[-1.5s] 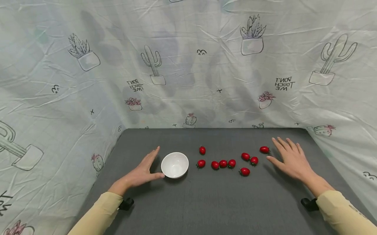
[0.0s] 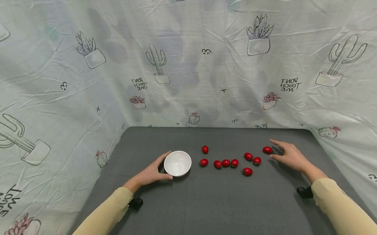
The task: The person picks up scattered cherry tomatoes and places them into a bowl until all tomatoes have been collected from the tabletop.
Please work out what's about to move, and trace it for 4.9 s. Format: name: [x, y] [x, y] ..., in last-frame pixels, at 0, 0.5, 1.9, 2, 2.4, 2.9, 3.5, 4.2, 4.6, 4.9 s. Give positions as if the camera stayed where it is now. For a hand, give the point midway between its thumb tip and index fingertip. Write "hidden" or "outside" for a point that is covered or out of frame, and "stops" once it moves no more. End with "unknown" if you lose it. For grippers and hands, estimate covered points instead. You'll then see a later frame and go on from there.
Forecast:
red cherry tomato: [267, 150] [267, 150] [267, 149] [267, 149] [267, 146] [256, 144] [237, 147] [216, 151] [205, 151] [195, 153]
right hand: [269, 149] [268, 149] [268, 150] [268, 150] [267, 147] [256, 145] [238, 147] [215, 152] [203, 152] [193, 153]

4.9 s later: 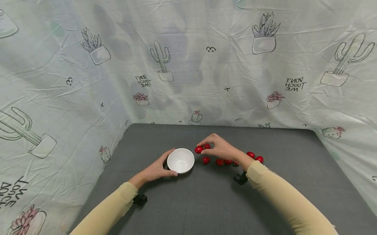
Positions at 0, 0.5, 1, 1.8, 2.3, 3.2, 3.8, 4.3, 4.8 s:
red cherry tomato: [199, 150] [187, 154] [183, 157] [182, 167] stops
right hand: [197, 150] [186, 155] [181, 158] [181, 160] [190, 156] [232, 148] [255, 151] [262, 156] [260, 160]

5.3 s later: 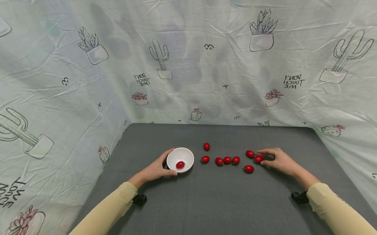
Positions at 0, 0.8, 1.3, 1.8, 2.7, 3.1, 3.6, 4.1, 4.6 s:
red cherry tomato: [258, 159] [259, 160] [260, 158] [250, 153] [222, 146] [208, 144] [199, 145] [190, 148] [184, 152]
right hand: [259, 158] [259, 160] [259, 158] [250, 153] [221, 147] [206, 145] [196, 147] [187, 149] [182, 154]

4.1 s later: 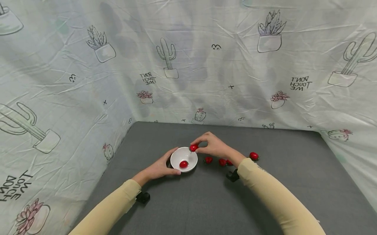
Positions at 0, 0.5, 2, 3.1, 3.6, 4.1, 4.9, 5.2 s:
red cherry tomato: [194, 148] [188, 151] [187, 163] stops
right hand: [191, 148] [185, 153] [189, 156] [227, 149] [245, 148] [255, 151] [258, 158] [256, 159]

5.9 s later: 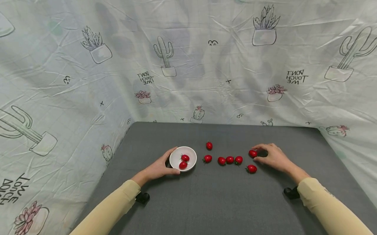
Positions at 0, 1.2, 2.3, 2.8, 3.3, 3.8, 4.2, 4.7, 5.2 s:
red cherry tomato: [253, 153] [253, 150] [232, 143] [222, 138] [212, 139] [203, 140] [196, 142] [187, 147] [182, 153]
right hand: [252, 154] [252, 152] [232, 144] [221, 140] [210, 141] [202, 142] [194, 144] [185, 149] [180, 155]

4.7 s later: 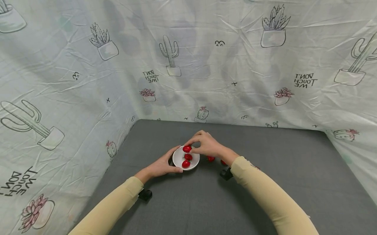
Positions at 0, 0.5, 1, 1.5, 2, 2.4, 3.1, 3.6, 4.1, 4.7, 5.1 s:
red cherry tomato: [187, 148] [182, 154] [181, 155] [182, 158] stops
right hand: [185, 150] [180, 155] [179, 154] [182, 150] [191, 146] [198, 144] [217, 144] [231, 146] [243, 151] [250, 157] [252, 162]

